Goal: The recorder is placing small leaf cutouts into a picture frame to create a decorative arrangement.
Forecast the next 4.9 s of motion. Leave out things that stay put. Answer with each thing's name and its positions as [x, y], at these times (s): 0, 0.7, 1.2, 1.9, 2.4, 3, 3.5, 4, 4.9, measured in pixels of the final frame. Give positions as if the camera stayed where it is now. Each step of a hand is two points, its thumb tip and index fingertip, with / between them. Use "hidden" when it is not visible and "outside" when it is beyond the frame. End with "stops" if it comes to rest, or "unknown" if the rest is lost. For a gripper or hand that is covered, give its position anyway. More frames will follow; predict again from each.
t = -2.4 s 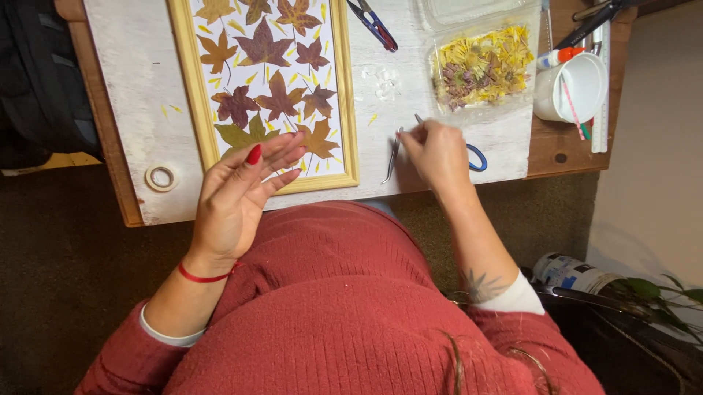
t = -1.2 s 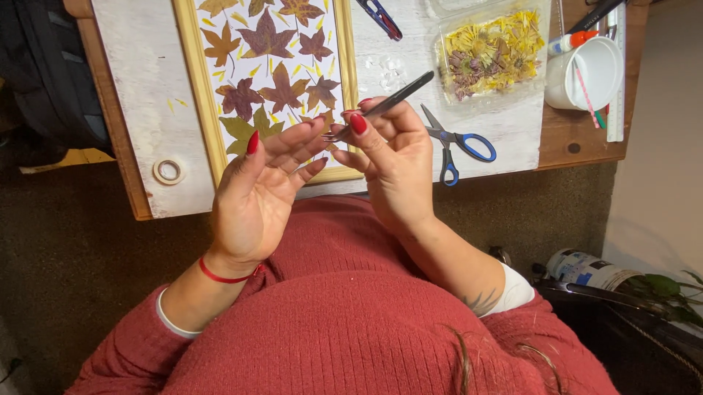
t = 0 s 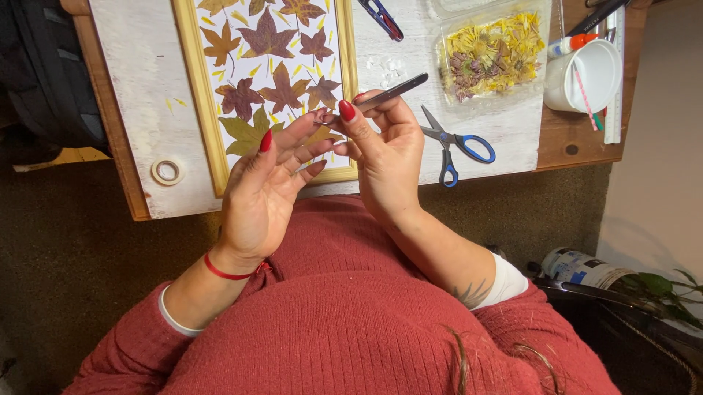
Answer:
dark metal tweezers: [379, 99] [386, 98] [384, 90] [369, 78] [371, 71] [364, 73] [362, 75] stops
left hand: [262, 140]/[308, 119] [273, 140]/[310, 114] [294, 145]/[299, 123] [330, 160]/[335, 132] [331, 163]/[335, 131] [340, 169]/[334, 129] [342, 169]/[335, 129] [342, 176]/[338, 126] [345, 183]/[337, 125]
right hand: [351, 109]/[357, 101] [358, 110]/[367, 105] [366, 96]/[371, 95] [353, 88]/[360, 88] [355, 81]/[362, 83] [351, 85]/[358, 82] stops

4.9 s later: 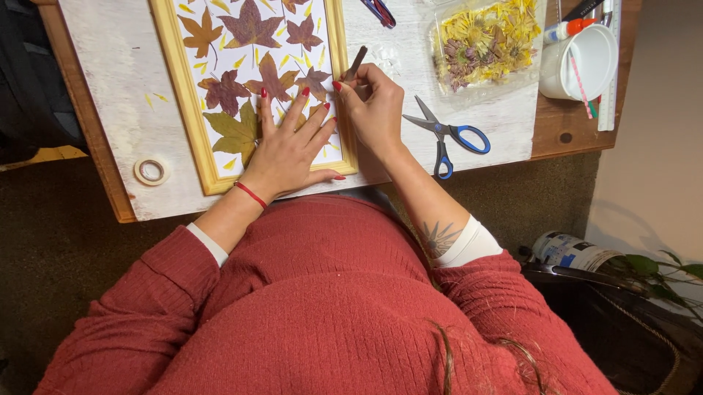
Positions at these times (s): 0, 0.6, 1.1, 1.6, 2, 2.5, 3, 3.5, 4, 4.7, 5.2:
dark metal tweezers: [350, 74] [342, 80] [418, 90] [400, 77] [398, 75] [399, 76] [353, 74] [351, 72] [350, 71] [378, 76] [395, 90]
small yellow petal: hidden hidden [365, 91] [365, 91] [365, 91] [364, 96] [326, 101] stops
left hand: [341, 181]/[330, 122] [340, 178]/[329, 123] [342, 171]/[338, 123] [363, 172]/[361, 114] [367, 174]/[362, 112] [362, 177]/[356, 121] [324, 173]/[312, 131] [326, 168]/[314, 125] [336, 176]/[324, 120] [337, 176]/[327, 117] [347, 179]/[330, 106]
right hand: [340, 84]/[349, 81] [338, 89]/[347, 83] [409, 92]/[410, 97] [389, 84]/[393, 81] [386, 82]/[390, 79] [386, 82]/[387, 81] [344, 83]/[348, 78] [342, 80]/[345, 75] [342, 81]/[345, 74] [367, 84]/[371, 77] [382, 96]/[388, 91]

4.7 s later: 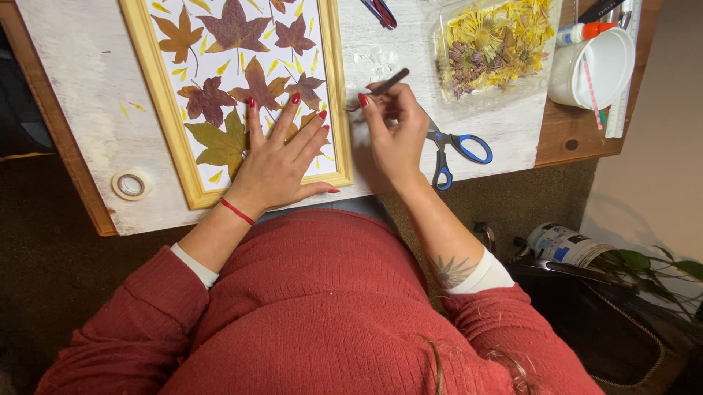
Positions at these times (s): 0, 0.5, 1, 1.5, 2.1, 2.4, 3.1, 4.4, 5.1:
dark metal tweezers: [379, 90] [397, 104] [399, 104] [386, 103] [386, 103] [349, 97] [327, 107] [393, 109] [340, 78]
left hand: [333, 193]/[323, 130] [343, 195]/[326, 119] [343, 196]/[325, 120] [326, 204]/[317, 150] [334, 199]/[329, 143] [340, 208]/[333, 140] [340, 208]/[331, 138] [333, 208]/[328, 139] [336, 215]/[335, 139]
right hand: [366, 99]/[371, 91] [382, 111]/[389, 106] [384, 110]/[392, 105] [376, 109]/[378, 106] [370, 112]/[377, 100] [352, 107]/[345, 96] [348, 115]/[334, 106] [373, 113]/[378, 103] [345, 93]/[346, 74]

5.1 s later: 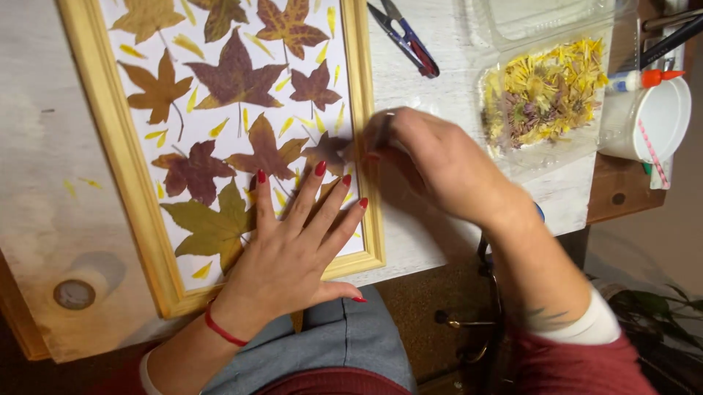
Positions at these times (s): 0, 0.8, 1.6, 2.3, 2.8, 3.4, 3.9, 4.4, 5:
dark metal tweezers: [371, 136] hidden [428, 154] [385, 172] [375, 189] [378, 185] [378, 187] [380, 194] [384, 180]
right hand: [377, 154]/[382, 132] [365, 180]/[345, 162] [399, 154]/[404, 150] [373, 175]/[375, 166] [361, 187]/[365, 177] [363, 183]/[365, 177] [363, 184]/[366, 175] [360, 182]/[370, 178] [364, 176]/[370, 169]

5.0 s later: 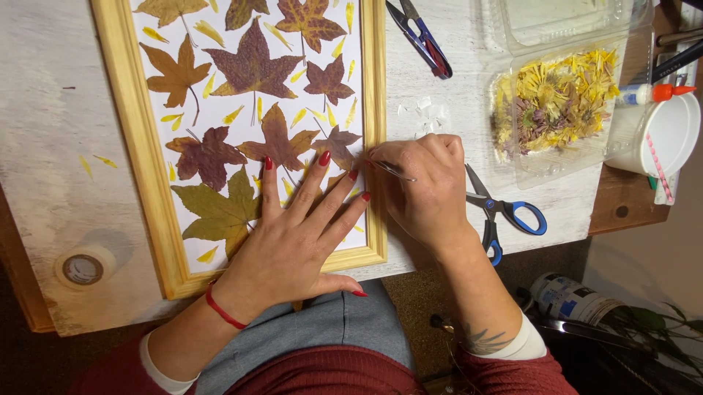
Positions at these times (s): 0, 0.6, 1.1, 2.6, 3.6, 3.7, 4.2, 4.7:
dark metal tweezers: [390, 169] [392, 164] [436, 151] [468, 181] [413, 197] stops
left hand: [363, 295]/[360, 197] [362, 295]/[361, 198] [362, 294]/[360, 200] [326, 198]/[328, 193] [349, 171]/[345, 177] [346, 172]/[344, 176] [345, 168]/[343, 171] [315, 149]/[315, 151]
right hand: [369, 163]/[376, 156] [368, 154]/[377, 152] [404, 136]/[412, 142] [433, 185]/[444, 177] [385, 201]/[394, 192] stops

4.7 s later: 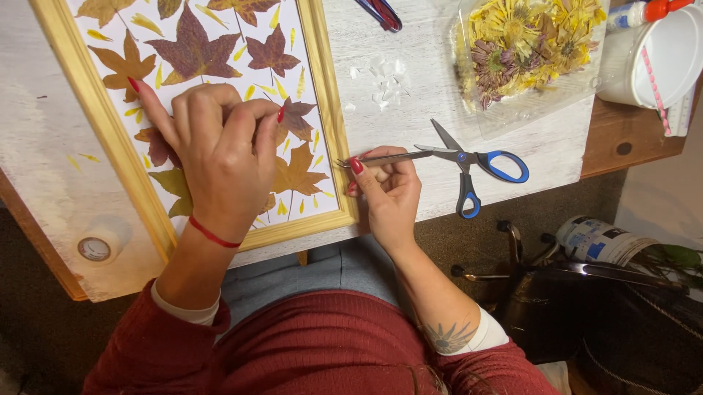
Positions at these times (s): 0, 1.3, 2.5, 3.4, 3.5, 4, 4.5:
dark metal tweezers: [386, 159] [396, 156] [394, 152] [397, 149] [400, 150] [409, 148] [409, 167]
left hand: [269, 118]/[268, 121] [317, 140]/[311, 140] [296, 139]/[290, 139] [272, 157]/[265, 156] [267, 159]/[261, 156] outside unknown
right hand: [357, 165]/[367, 156] [368, 162]/[376, 152] [367, 161]/[376, 151] [368, 159]/[377, 148] [369, 159]/[378, 149] [380, 157]/[388, 146] [393, 166]/[394, 157]

